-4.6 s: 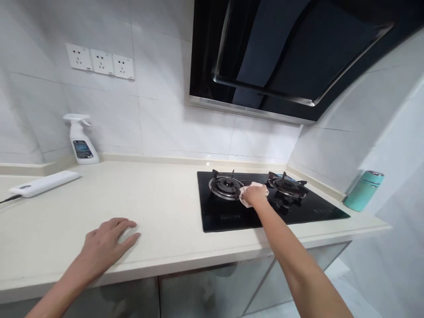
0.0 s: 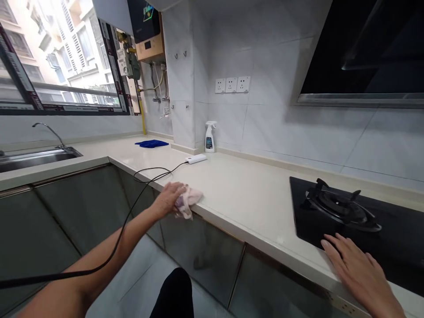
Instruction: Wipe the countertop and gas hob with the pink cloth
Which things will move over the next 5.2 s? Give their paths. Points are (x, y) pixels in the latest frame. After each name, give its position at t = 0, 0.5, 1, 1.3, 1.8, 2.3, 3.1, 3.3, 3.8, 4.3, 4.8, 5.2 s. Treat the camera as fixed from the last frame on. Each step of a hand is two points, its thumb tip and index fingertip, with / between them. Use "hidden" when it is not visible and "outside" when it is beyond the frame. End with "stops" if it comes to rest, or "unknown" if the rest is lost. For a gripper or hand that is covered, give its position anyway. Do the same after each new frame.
pink cloth: (185, 200) (215, 216) (269, 267) (173, 219) (200, 227) (235, 256) (254, 269) (259, 293) outside (270, 311) (293, 317) (254, 256)
left hand: (180, 210)/(186, 191) (211, 228)/(215, 207) (259, 270)/(268, 257) (176, 217)/(165, 208) (213, 233)/(200, 219) (231, 256)/(227, 237) (255, 280)/(253, 252) (255, 284)/(256, 260) outside/(292, 314) (269, 276)/(270, 271) (265, 275)/(272, 254) (256, 210)/(253, 204)

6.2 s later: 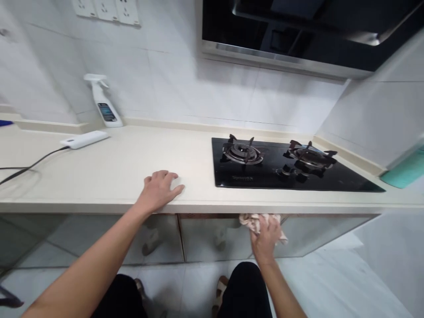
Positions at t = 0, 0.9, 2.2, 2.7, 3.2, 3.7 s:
pink cloth: (262, 224) (253, 223) hidden (169, 243) (180, 256) (190, 253)
left hand: (180, 186)/(176, 179) (179, 187)/(176, 178) (181, 186)/(177, 179) (180, 188)/(177, 181) (173, 187)/(176, 185) (151, 248)/(167, 246)

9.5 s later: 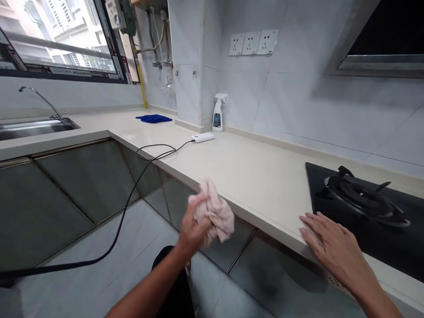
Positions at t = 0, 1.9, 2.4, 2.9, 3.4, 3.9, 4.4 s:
pink cloth: (213, 213) (210, 180) (213, 163) (277, 190) (231, 189) (266, 211) (271, 216)
left hand: (209, 217)/(206, 199) (214, 181)/(215, 173) (215, 160)/(215, 155) (289, 190)/(289, 185) (228, 189)/(234, 182) (272, 214)/(277, 205) (261, 198)/(264, 185)
right hand: (303, 234)/(300, 221) (301, 242)/(293, 223) (297, 233)/(294, 222) (329, 222)/(325, 207) (368, 226)/(343, 212) (371, 220)/(340, 210) (272, 213)/(281, 195)

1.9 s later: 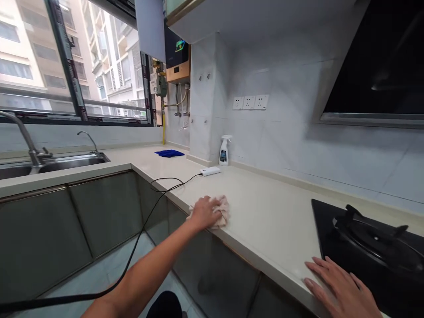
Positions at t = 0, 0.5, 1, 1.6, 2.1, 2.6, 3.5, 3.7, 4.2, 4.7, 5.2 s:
pink cloth: (215, 212) (219, 196) (283, 227) (234, 223) (270, 250) (276, 256) (313, 250) (321, 249) outside (310, 261) (293, 262)
left hand: (219, 214)/(220, 206) (220, 193)/(221, 187) (294, 228)/(294, 222) (232, 222)/(238, 216) (277, 254)/(281, 244) (264, 234)/(267, 220) (242, 213)/(241, 209) (242, 212)/(241, 208) (243, 211)/(241, 208) (243, 211)/(241, 207) (242, 207)/(241, 206)
right hand: (314, 295)/(303, 268) (307, 281)/(305, 267) (337, 266)/(333, 249) (380, 273)/(355, 257) (377, 265)/(348, 253) (276, 252)/(285, 232) unknown

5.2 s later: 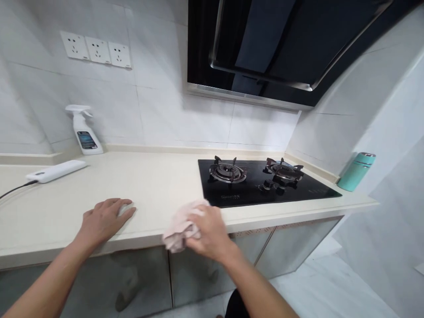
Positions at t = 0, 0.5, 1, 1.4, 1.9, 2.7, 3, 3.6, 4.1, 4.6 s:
pink cloth: (185, 224) (282, 209) (160, 229) (233, 220) (248, 217) (177, 218) (180, 218) (146, 236) (35, 245) (214, 226)
left hand: (129, 206)/(130, 204) (131, 207)/(132, 204) (131, 206)/(131, 204) (131, 207)/(131, 204) (132, 207)/(132, 205) (129, 204)/(129, 202) (198, 217)/(189, 201) (146, 256)/(146, 232) (33, 266)/(37, 236) (215, 243)/(219, 223)
right hand: (185, 243)/(184, 222) (282, 211)/(282, 208) (139, 260)/(143, 234) (238, 232)/(237, 220) (251, 227)/(249, 219) (201, 202)/(197, 193) (220, 206)/(219, 198) (221, 209)/(221, 201) (220, 208)/(220, 202) (224, 205)/(221, 201)

